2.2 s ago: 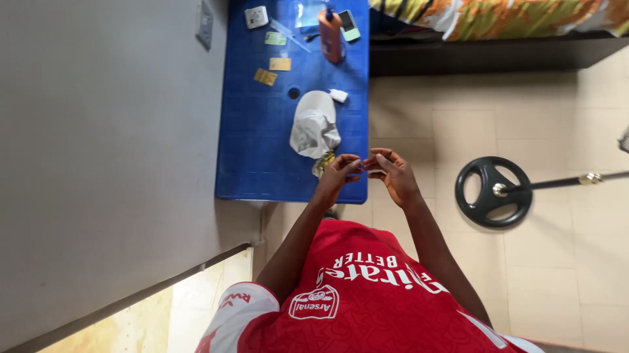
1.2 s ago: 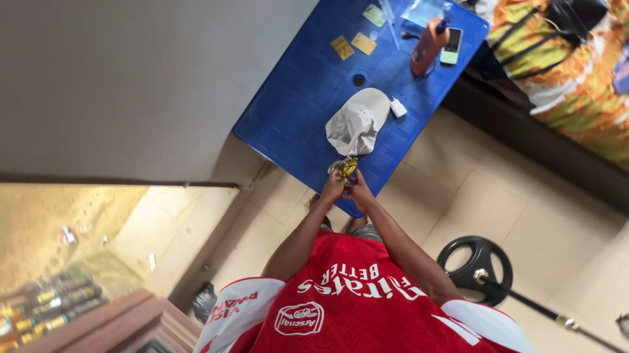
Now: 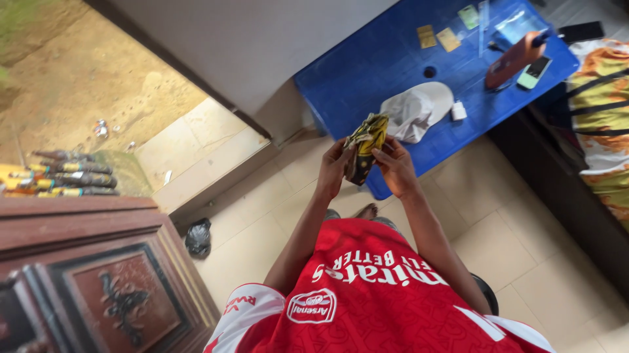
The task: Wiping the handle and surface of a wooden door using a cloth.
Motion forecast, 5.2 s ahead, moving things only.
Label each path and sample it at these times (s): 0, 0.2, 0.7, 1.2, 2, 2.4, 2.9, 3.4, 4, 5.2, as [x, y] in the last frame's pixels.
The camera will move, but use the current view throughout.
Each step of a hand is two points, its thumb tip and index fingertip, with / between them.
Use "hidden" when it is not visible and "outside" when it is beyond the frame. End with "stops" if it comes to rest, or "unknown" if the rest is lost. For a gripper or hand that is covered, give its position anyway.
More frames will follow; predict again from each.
yellow, green and cream patterned cloth: [365, 147] [352, 159] [326, 172] [325, 175] [335, 185] [257, 247] [225, 252] [166, 267] [128, 237] [125, 188]
left hand: [351, 146]/[356, 139] [331, 159]/[338, 150] [312, 176]/[318, 169] [312, 189]/[308, 175] [297, 225]/[293, 212] [257, 253]/[259, 236] [211, 275]/[209, 258] [167, 296]/[165, 272] [129, 262]/[126, 238] [124, 197]/[103, 205]
right hand: [376, 149]/[376, 136] [368, 155]/[364, 147] [329, 188]/[336, 167] [345, 179]/[340, 160] [344, 190]/[337, 176] [287, 266]/[267, 260] [232, 249]/[226, 246] [194, 288]/[169, 268] [123, 232]/[115, 233] [107, 189]/[89, 182]

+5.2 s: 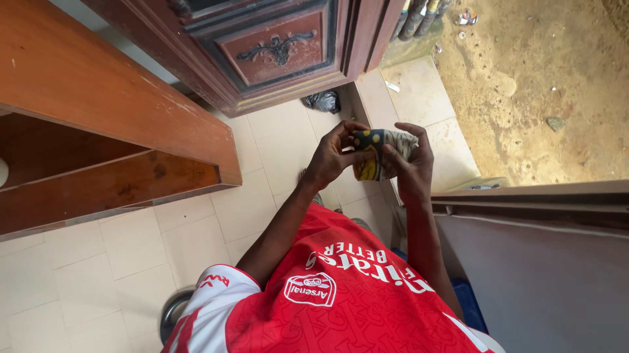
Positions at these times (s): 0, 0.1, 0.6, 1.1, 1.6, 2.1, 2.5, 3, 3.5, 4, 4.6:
yellow, green and cream patterned cloth: [381, 153] [376, 145] [340, 115] [272, 66] [228, 41] outside outside outside [107, 27] [115, 47] [6, 28]
carved brown wooden door: [260, 44] [260, 44] [260, 44] [260, 44] [260, 44] [260, 44] [260, 44] [260, 44] outside outside outside
left hand: [371, 157]/[368, 131] [365, 146]/[360, 124] [325, 109]/[316, 100] [250, 60]/[251, 52] [179, 34]/[178, 18] outside outside outside [89, 65]/[69, 28] [58, 91]/[44, 67] outside
right hand: [384, 147]/[397, 127] [379, 147]/[390, 121] [345, 120]/[347, 101] [273, 74]/[276, 53] [230, 44]/[229, 35] outside outside outside [114, 29]/[80, 9] [110, 52]/[97, 29] [21, 68]/outside

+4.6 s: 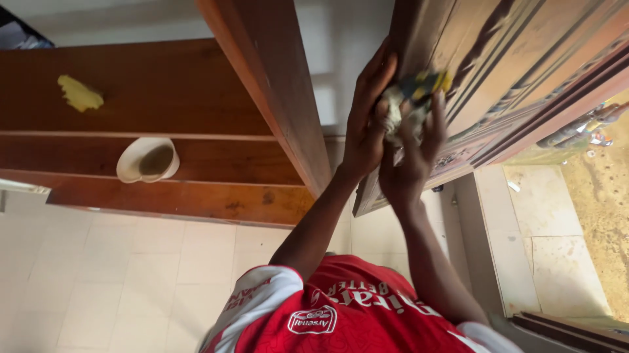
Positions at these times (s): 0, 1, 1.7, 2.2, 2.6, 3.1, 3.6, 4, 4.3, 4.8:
yellow, green and cream patterned cloth: [413, 101] [414, 44] [392, 63] [378, 65] [397, 66] [390, 81] [397, 48] [405, 2] [400, 29] [403, 15]
carved brown wooden door: [491, 88] [492, 66] [500, 49] [502, 49] [501, 48] [496, 52] [509, 40] [506, 42] [508, 37] [506, 35]
left hand: [384, 109]/[392, 68] [365, 100]/[360, 79] [358, 97]/[356, 59] [357, 93]/[332, 58] [370, 83]/[362, 37] [361, 83]/[363, 47] [374, 81]/[365, 46] [373, 51]/[367, 7] [366, 76]/[365, 26] [369, 66]/[367, 18]
right hand: [388, 128]/[394, 111] [419, 70]/[424, 46] [393, 79]/[398, 67] [380, 90]/[379, 64] [384, 94]/[381, 85] [377, 102]/[378, 89] [382, 100]/[384, 78] [388, 91]/[391, 48] [386, 108]/[389, 64] [381, 90]/[389, 54]

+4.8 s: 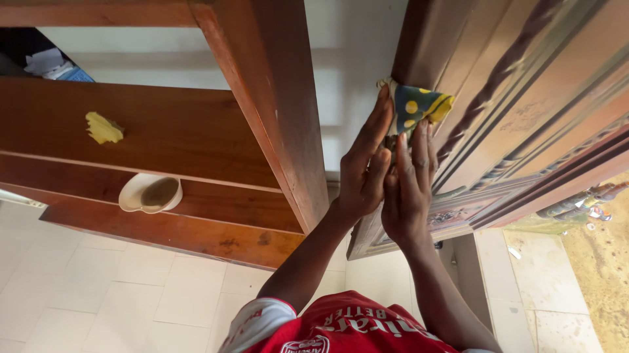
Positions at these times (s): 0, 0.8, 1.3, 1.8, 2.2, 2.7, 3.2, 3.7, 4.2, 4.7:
yellow, green and cream patterned cloth: [416, 106] [444, 52] [448, 61] [445, 67] [448, 46] [439, 16] [409, 45] [410, 43] [400, 95] [387, 119]
carved brown wooden door: [506, 118] [536, 107] [518, 106] [515, 110] [515, 109] [498, 111] [478, 119] [488, 123] [483, 116] [472, 112]
left hand: [383, 148]/[383, 107] [405, 110]/[398, 60] [405, 132]/[409, 87] [399, 132]/[410, 93] [400, 101]/[401, 59] [398, 60]/[397, 22] [362, 93]/[373, 48] [380, 115]/[374, 73] [369, 114]/[369, 86] [370, 123]/[360, 93]
right hand: [391, 166]/[401, 136] [422, 130]/[424, 89] [403, 133]/[434, 91] [408, 127]/[437, 89] [403, 105]/[422, 71] [415, 59]/[435, 14] [410, 66]/[425, 19] [428, 50]/[427, 10] [384, 116]/[389, 94] [381, 142]/[378, 124]

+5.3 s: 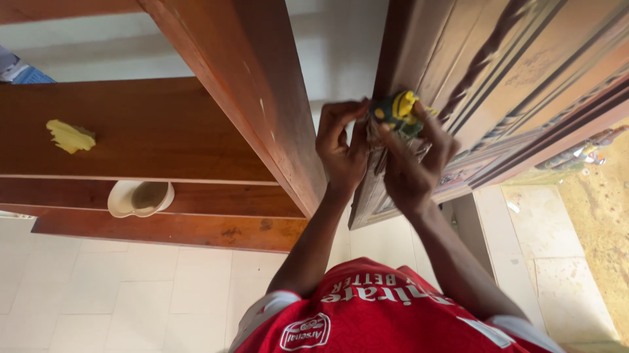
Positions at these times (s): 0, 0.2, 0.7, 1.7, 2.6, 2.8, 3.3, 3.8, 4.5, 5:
yellow, green and cream patterned cloth: [395, 113] [409, 81] [411, 77] [391, 111] [390, 117] [388, 126] [395, 127] [411, 105] [436, 87] [440, 91]
carved brown wooden door: [491, 93] [492, 103] [495, 105] [482, 104] [457, 126] [460, 125] [476, 111] [500, 94] [528, 69] [540, 54]
left hand: [363, 119]/[366, 104] [369, 92]/[375, 70] [394, 108]/[375, 77] [364, 121]/[360, 101] [343, 127]/[353, 101] [356, 134]/[360, 109] [365, 136]/[364, 108] [381, 123]/[367, 86] [391, 108]/[378, 75] [394, 109]/[377, 74]
right hand: [389, 138]/[382, 128] [398, 104]/[396, 100] [411, 100]/[412, 100] [375, 125]/[370, 118] [374, 128]/[378, 120] [373, 140]/[376, 132] [375, 140]/[374, 132] [387, 127]/[405, 107] [435, 97]/[453, 81] [433, 105]/[471, 72]

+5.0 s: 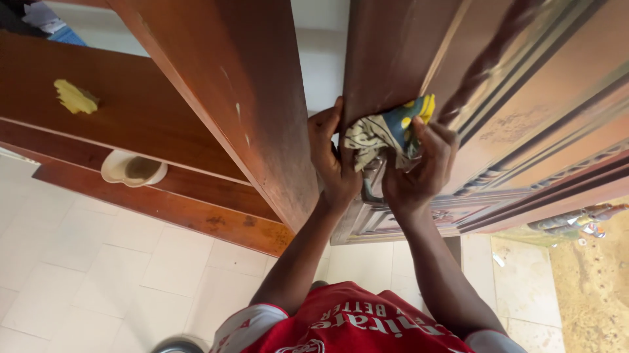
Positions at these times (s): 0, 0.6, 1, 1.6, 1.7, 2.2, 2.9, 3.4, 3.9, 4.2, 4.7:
yellow, green and cream patterned cloth: [390, 131] [390, 115] [395, 92] [405, 93] [400, 110] [391, 134] [392, 114] [385, 143] [380, 145] [398, 97] [406, 73]
carved brown wooden door: [482, 118] [500, 116] [496, 136] [502, 156] [500, 157] [502, 142] [493, 146] [487, 143] [479, 131] [481, 131] [488, 135]
left hand: [347, 138]/[338, 103] [346, 135]/[342, 105] [345, 137]/[340, 107] [348, 143]/[342, 113] [348, 131]/[334, 92] [367, 114]/[345, 88] [359, 125]/[328, 89] [359, 133]/[306, 100] [358, 134]/[312, 93] [358, 134]/[319, 101] [359, 134]/[294, 89]
right hand: [382, 143]/[419, 121] [399, 133]/[409, 98] [411, 119]/[426, 71] [426, 119]/[448, 70] [416, 123]/[438, 86] [402, 142]/[424, 112] [400, 123]/[418, 80] [375, 136]/[403, 115] [377, 139]/[399, 120] [380, 95]/[426, 68] [394, 71]/[443, 36]

